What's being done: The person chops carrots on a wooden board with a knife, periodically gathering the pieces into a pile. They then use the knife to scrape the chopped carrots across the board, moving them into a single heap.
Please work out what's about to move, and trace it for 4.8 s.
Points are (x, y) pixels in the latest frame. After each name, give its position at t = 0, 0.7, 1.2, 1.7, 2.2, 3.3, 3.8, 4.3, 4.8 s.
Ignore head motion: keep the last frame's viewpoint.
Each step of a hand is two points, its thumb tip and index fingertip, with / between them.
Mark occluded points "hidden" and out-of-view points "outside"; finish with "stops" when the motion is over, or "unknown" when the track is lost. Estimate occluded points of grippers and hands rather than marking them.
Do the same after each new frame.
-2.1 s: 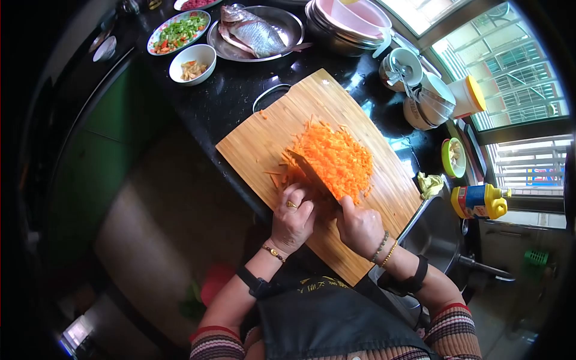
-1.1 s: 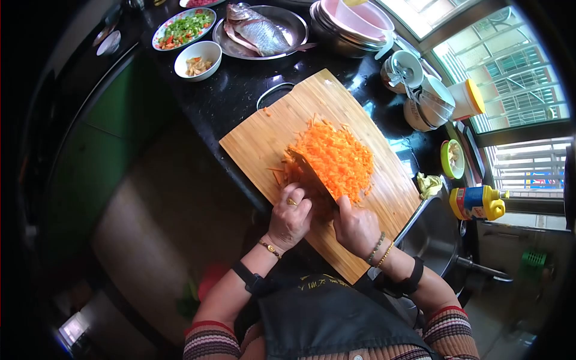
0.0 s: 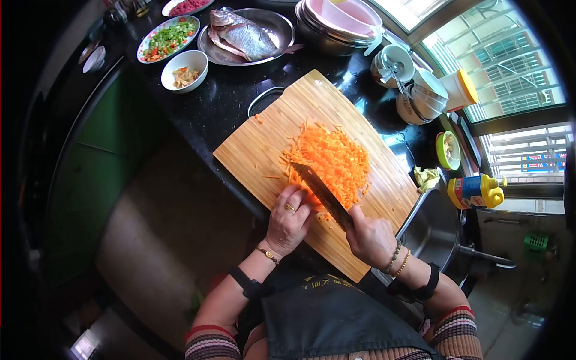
kitchen cleaver with dark handle: (322, 193) (321, 188) (303, 187) (322, 196) (304, 188) (307, 182) (318, 184) (304, 180) (310, 187)
left hand: (311, 210)/(311, 201) (309, 210)/(310, 204) (309, 210)/(309, 204) (306, 212)/(307, 206) (303, 211)/(305, 209) (306, 212)/(307, 205) (304, 205)/(303, 198) (300, 204)/(303, 200) (299, 202)/(299, 197)
right hand: (348, 225)/(356, 221) (345, 220)/(353, 217) (332, 220)/(338, 214) (346, 228)/(354, 223) (332, 224)/(340, 219) (328, 220)/(336, 215) (342, 222)/(348, 217) (326, 220)/(332, 213) (334, 225)/(341, 222)

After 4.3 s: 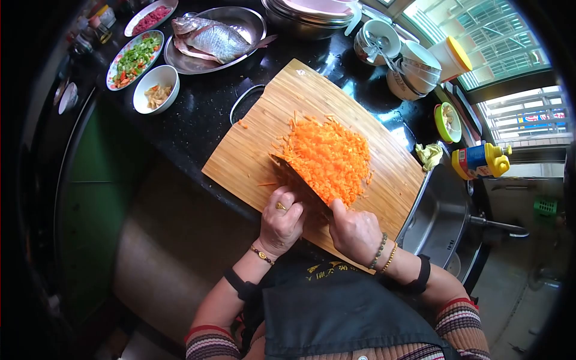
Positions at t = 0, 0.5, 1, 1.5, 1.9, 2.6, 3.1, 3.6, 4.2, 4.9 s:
kitchen cleaver with dark handle: (302, 182) (309, 190) (311, 183) (305, 192) (307, 182) (304, 181) (289, 183) (286, 188) (305, 178) (298, 187)
left hand: (303, 208)/(305, 204) (300, 206)/(300, 202) (305, 217)/(302, 203) (297, 210)/(298, 204) (297, 209)/(298, 205) (296, 211)/(295, 207) (295, 213)/(295, 207) (293, 213)/(292, 209) (297, 218)/(297, 203) (289, 208)/(287, 202)
right hand: (332, 221)/(337, 213) (341, 226)/(348, 222) (336, 219)/(343, 212) (335, 228)/(341, 220) (333, 218)/(341, 212) (329, 216)/(336, 211) (319, 219)/(324, 211) (318, 223)/(325, 219) (333, 214)/(341, 207) (331, 223)/(339, 218)

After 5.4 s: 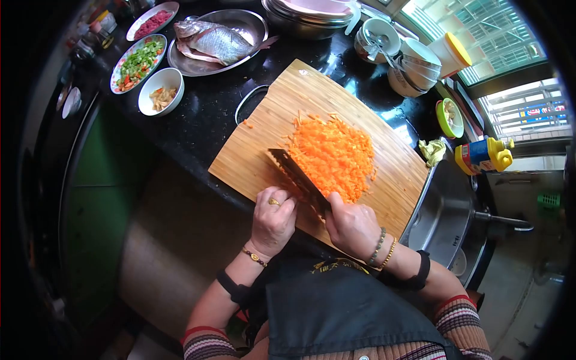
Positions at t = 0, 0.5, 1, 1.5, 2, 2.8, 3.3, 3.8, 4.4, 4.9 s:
kitchen cleaver with dark handle: (300, 181) (297, 179) (292, 182) (296, 179) (295, 184) (286, 181) (294, 175) (285, 180) (302, 188) (329, 189)
left hand: (293, 204)/(296, 199) (295, 205)/(296, 197) (291, 206)/(294, 200) (289, 205)/(287, 198) (286, 209)/(282, 200) (279, 206)/(278, 199) (287, 198)/(285, 193) (292, 234)/(282, 232) (299, 242)/(299, 242) (263, 157)/(261, 148)
right hand: (329, 215)/(336, 209) (326, 216)/(332, 208) (322, 216)/(328, 209) (327, 214)/(335, 209) (326, 218)/(333, 211) (318, 217)/(326, 210) (327, 212)/(335, 208) (318, 216)/(326, 209) (336, 218)/(341, 212) (355, 221)/(362, 215)

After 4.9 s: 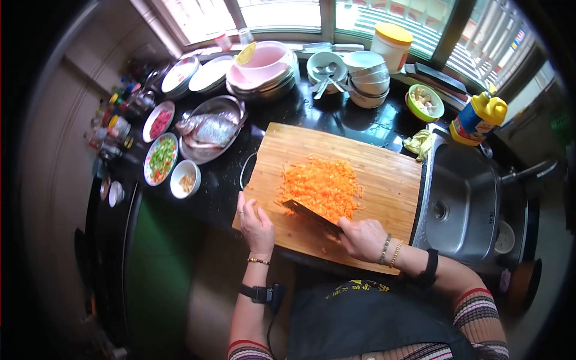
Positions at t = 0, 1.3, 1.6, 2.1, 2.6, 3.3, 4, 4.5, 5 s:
kitchen cleaver with dark handle: (313, 217) (305, 153) (302, 155) (332, 160) (364, 177) (358, 188) (345, 176) (344, 177) (331, 176)
left hand: (260, 208)/(256, 202) (292, 177)/(297, 166) (273, 154)/(274, 144) (301, 123)/(297, 121) (302, 120)/(302, 119) (299, 119)/(300, 121) (296, 125)/(299, 126) (342, 132)/(335, 147) (329, 131)/(320, 147)
right hand: (343, 237)/(349, 230) (314, 186)/(320, 182) (312, 187)/(318, 182) (337, 195)/(343, 191) (368, 211)/(374, 208) (362, 222)/(372, 218) (356, 214)/(366, 203) (356, 209)/(365, 199) (345, 208)/(352, 195)

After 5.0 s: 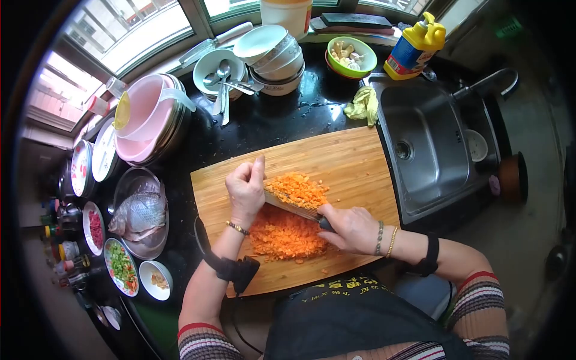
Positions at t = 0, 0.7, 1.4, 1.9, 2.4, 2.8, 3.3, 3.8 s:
kitchen cleaver with dark handle: (292, 208) (285, 212) (274, 215) (278, 213) (280, 216) (275, 219) (269, 229) (258, 232)
left hand: (261, 157)/(260, 181) (252, 152)/(253, 174) (241, 143)/(243, 167) (255, 148)/(253, 171) (260, 152)/(254, 173) (252, 154)/(250, 175) (244, 163)/(242, 184) (230, 168)/(229, 191)
right hand: (325, 232)/(324, 215) (324, 246)/(324, 225) (313, 258)/(318, 241) (317, 260)/(322, 244) (312, 257)/(318, 242) (307, 259)/(315, 246) (302, 264)/(309, 253) (293, 270)/(295, 254)

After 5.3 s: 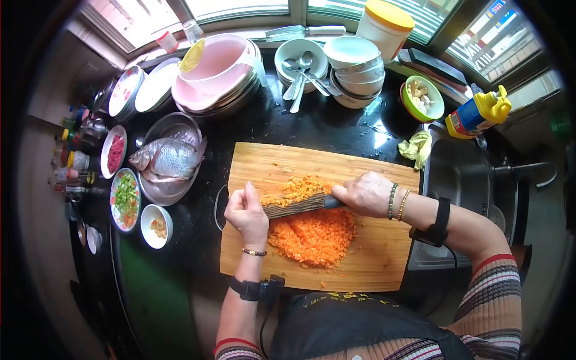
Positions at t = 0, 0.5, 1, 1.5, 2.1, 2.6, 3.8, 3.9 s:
kitchen cleaver with dark handle: (295, 207) (293, 207) (307, 201) (307, 220) (308, 238) (297, 241) (274, 255) (270, 255)
left hand: (247, 181)/(254, 201) (246, 179)/(252, 199) (262, 151)/(267, 173) (268, 162)/(271, 184) (275, 181)/(274, 203) (266, 180)/(265, 202) (257, 195)/(254, 212) (257, 189)/(252, 207)
right hand: (338, 203)/(345, 193) (342, 208)/(346, 198) (353, 223)/(362, 209) (351, 256)/(357, 240) (340, 265)/(347, 253) (326, 274)/(338, 262) (296, 288)/(309, 280) (293, 292)/(306, 283)

